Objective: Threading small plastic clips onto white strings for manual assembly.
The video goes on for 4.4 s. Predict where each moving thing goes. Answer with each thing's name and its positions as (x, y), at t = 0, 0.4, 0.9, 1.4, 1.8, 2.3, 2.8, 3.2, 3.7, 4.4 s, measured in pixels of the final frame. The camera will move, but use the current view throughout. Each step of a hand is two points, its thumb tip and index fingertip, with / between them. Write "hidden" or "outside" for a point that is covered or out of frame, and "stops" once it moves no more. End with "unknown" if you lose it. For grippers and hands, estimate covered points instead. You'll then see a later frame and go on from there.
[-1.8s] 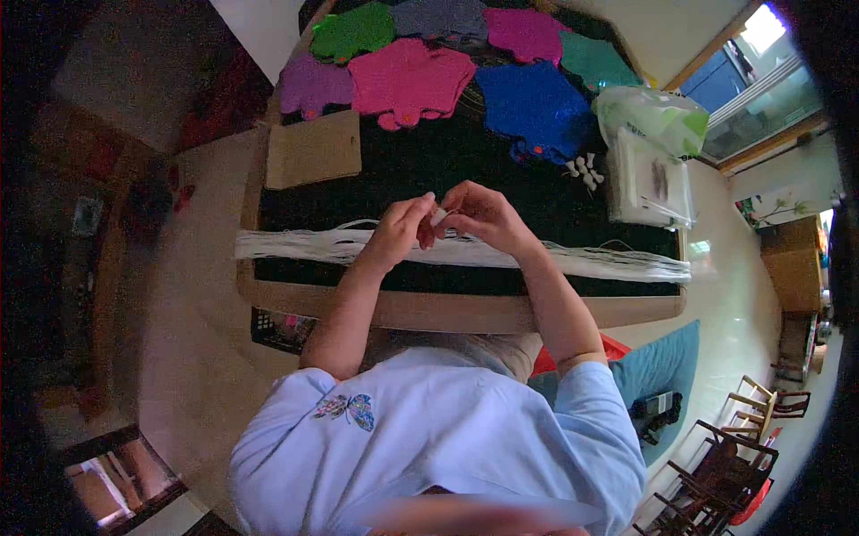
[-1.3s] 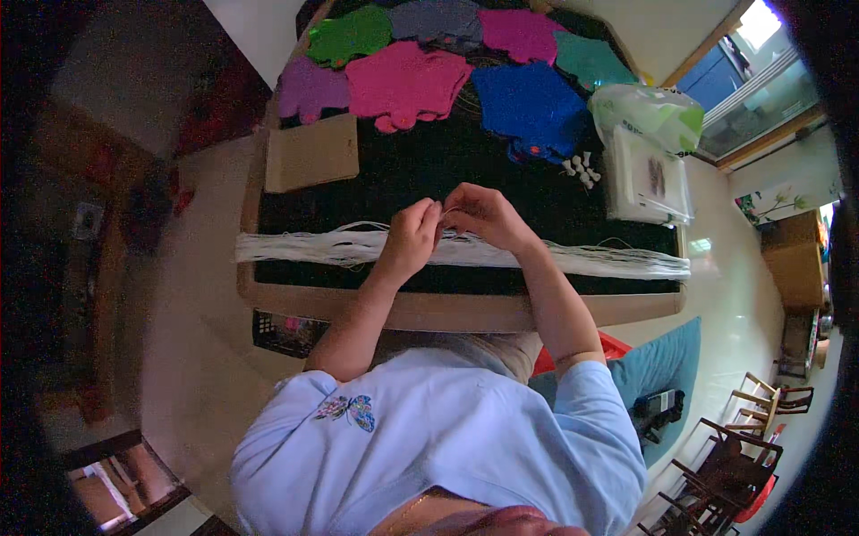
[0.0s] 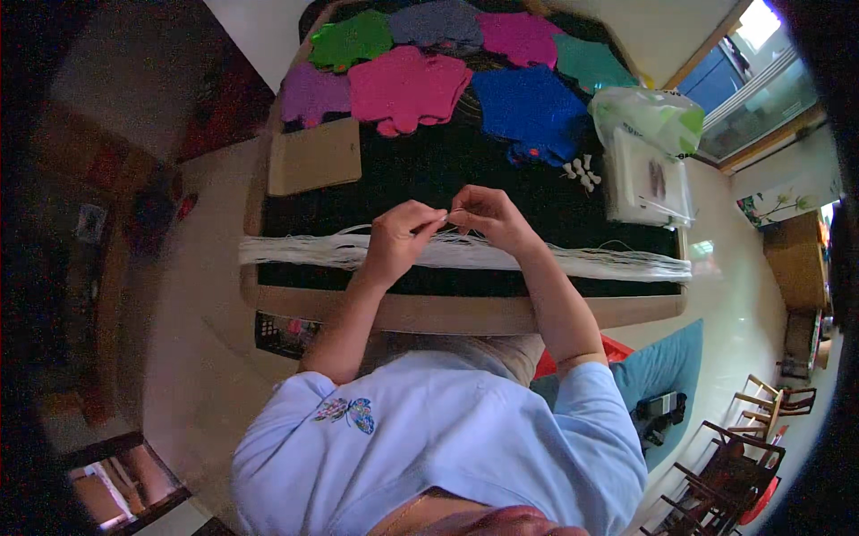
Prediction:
small coil of white string: (447, 217) (461, 233) (455, 204) (460, 227) (453, 220) (445, 212) (535, 192) (582, 183) (575, 193) (575, 193)
left hand: (441, 217)/(439, 213) (452, 230)/(454, 232) (444, 205)/(445, 201) (448, 222)/(446, 214) (439, 208)/(435, 202) (443, 215)/(440, 205) (445, 220)/(447, 211) (439, 207)/(441, 201) (444, 213)/(446, 207) (452, 210)/(453, 206)
right hand: (452, 217)/(454, 216) (460, 201)/(458, 200) (449, 216)/(448, 210) (458, 209)/(458, 202) (451, 214)/(453, 208) (454, 214)/(453, 212) (462, 213)/(459, 206) (580, 180)/(580, 180) (517, 204)/(519, 196) (463, 202)/(463, 200)

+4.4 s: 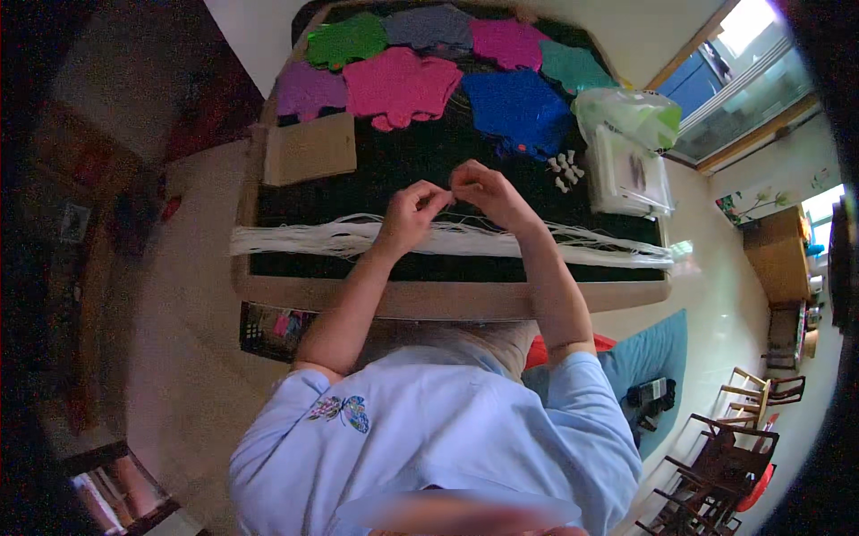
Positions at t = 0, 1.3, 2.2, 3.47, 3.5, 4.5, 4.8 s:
single white string: (452, 198) (444, 205) (437, 207) (427, 196) (422, 175) (439, 207) (395, 203)
left hand: (448, 198)/(448, 195) (424, 202)/(435, 187) (425, 200)/(433, 187) (400, 186)/(433, 186) (381, 172)/(422, 172) (438, 200)/(434, 197) (376, 191)/(363, 201)
right hand: (458, 191)/(457, 190) (452, 198)/(445, 212) (447, 212)/(444, 225) (451, 217)/(449, 229) (453, 209)/(450, 222) (441, 215)/(437, 221) (442, 214)/(436, 222)

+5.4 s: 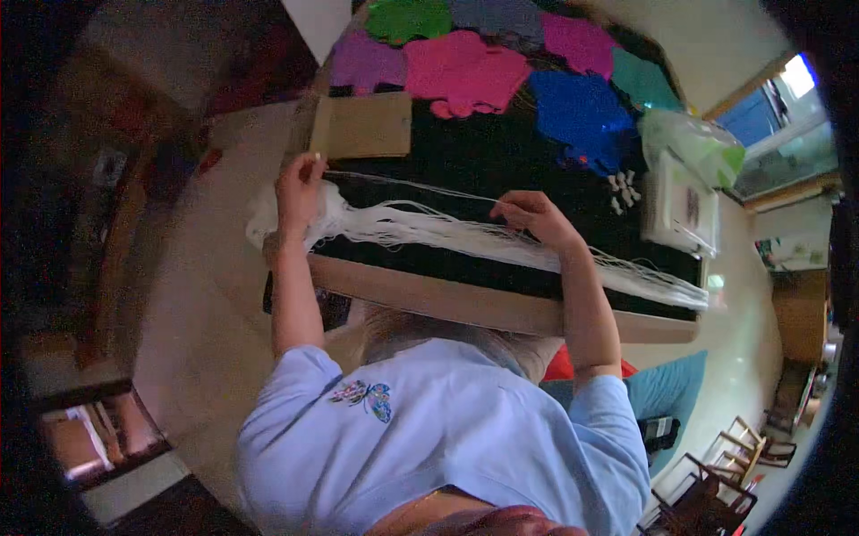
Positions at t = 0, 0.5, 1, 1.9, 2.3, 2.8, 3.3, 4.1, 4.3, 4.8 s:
single white string: (396, 182) (467, 178) (478, 191) (470, 187) (388, 197) (366, 277) (216, 234) (312, 186) (312, 162) (424, 123)
long bundle of white strings: (463, 239) (482, 241) (482, 241) (482, 241) (482, 241) (413, 231) (387, 257) (392, 248) (429, 259) (429, 259)
left hand: (323, 160)/(320, 156) (446, 173)/(468, 176) (467, 182)/(481, 197) (463, 193)/(470, 186) (346, 218)/(338, 182) (302, 234)/(291, 240) (242, 232)/(227, 228) (327, 224)/(309, 183) (325, 203)/(312, 159) (437, 95)/(457, 59)
right hand: (502, 208)/(495, 215) (489, 199)/(489, 151) (495, 186)/(483, 175) (493, 190)/(489, 176) (473, 229)/(474, 215) (485, 216)/(479, 211) (390, 217)/(388, 202) (438, 239)/(430, 207) (477, 203)/(475, 176) (413, 195)/(403, 164)

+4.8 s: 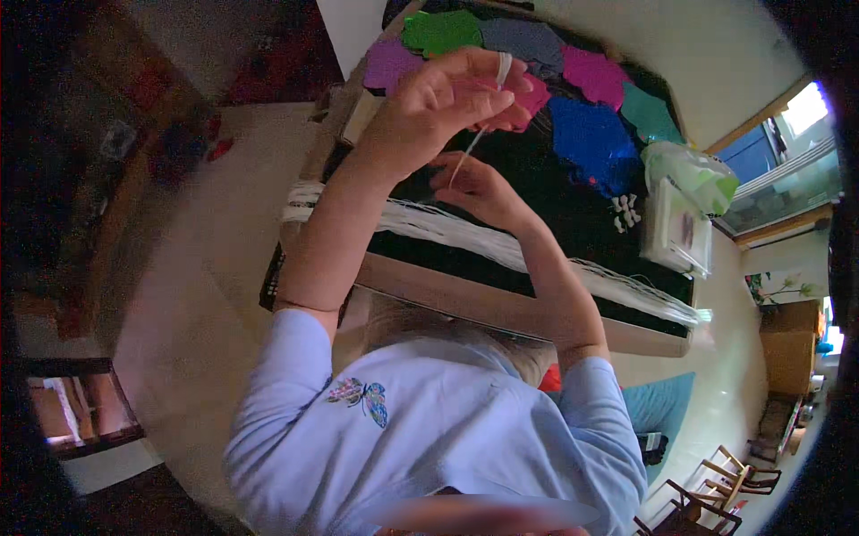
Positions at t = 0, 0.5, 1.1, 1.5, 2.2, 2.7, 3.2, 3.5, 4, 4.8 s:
single white string: (486, 121) (467, 90) (474, 90) (462, 103) (417, 153) (441, 169) (500, 172) (470, 169) (440, 162) (419, 183)
left hand: (504, 99)/(519, 74) (468, 49)/(494, 19) (516, 0)/outside (460, 59)/(470, 28) (275, 115)/(274, 109) (251, 133)/(254, 130) (483, 165)/(498, 171) (472, 164)/(475, 157) (426, 168)/(448, 171) (398, 188)/(395, 178)
right hand: (444, 193)/(439, 163) (433, 191)/(429, 170) (399, 188)/(396, 174) (406, 182)/(401, 177) (548, 209)/(549, 202) (670, 255)/(670, 248) (600, 208)/(615, 165) (490, 189)/(475, 189) (447, 199)/(445, 197) (466, 193)/(465, 187)

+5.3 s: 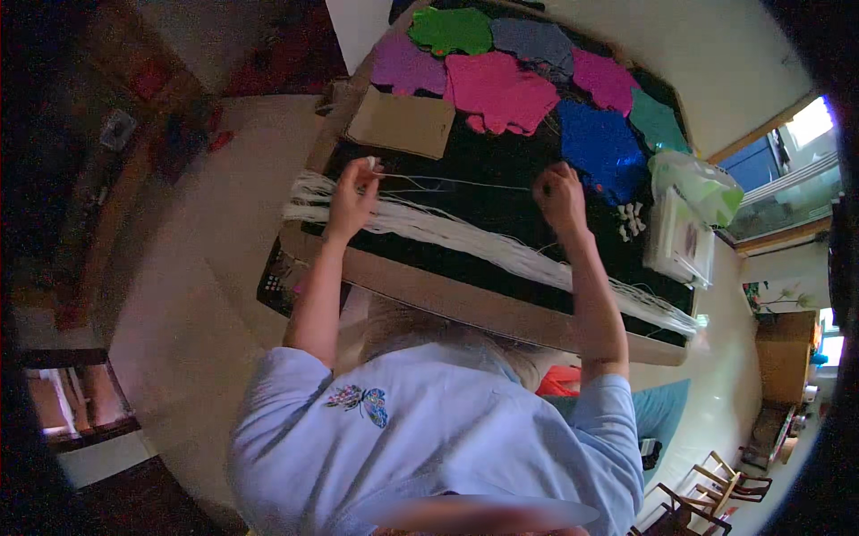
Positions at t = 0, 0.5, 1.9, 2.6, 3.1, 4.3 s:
single white string: (436, 180) (541, 96) (403, 160) (420, 159) (421, 164) (412, 170)
left hand: (382, 178)/(379, 163) (527, 120)/(539, 96) (315, 183)/(329, 154) (317, 180)/(323, 153) (319, 179)/(316, 151) (299, 175)/(302, 154)
right hand: (540, 187)/(543, 178) (408, 227)/(396, 216) (448, 153)/(443, 160) (523, 129)/(502, 149) (517, 143)/(508, 154) (515, 154)/(506, 155)

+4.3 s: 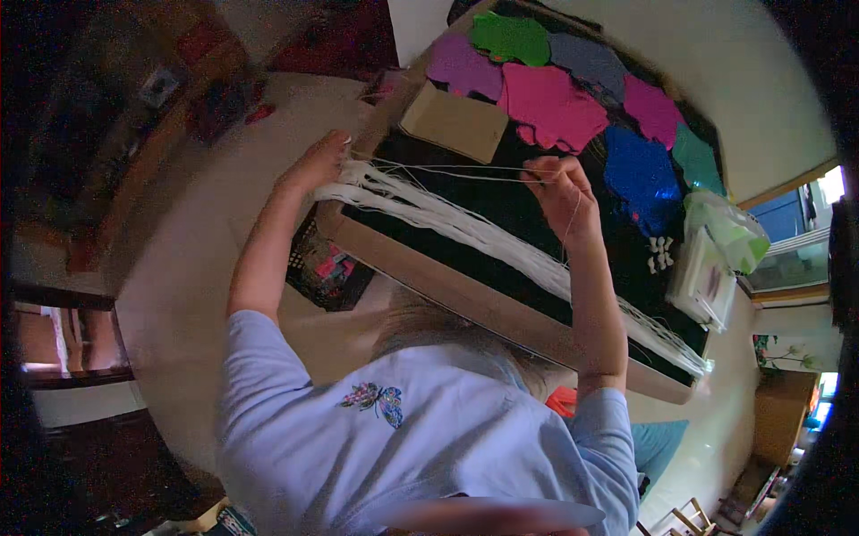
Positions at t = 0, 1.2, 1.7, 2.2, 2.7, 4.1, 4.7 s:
single white string: (456, 170) (458, 181) (461, 164) (382, 152) (372, 145) (421, 150) (463, 175)
left hand: (340, 158)/(345, 138) (334, 153)/(343, 119) (350, 156)/(352, 130) (362, 151)/(359, 122) (332, 158)/(325, 133) (328, 148)/(340, 130) (321, 153)/(326, 121)
right hand: (562, 170)/(553, 170) (540, 196)/(545, 208) (550, 186)/(550, 187) (410, 178)/(410, 169) (416, 151)/(415, 146) (475, 173)/(476, 158) (551, 182)/(546, 182)

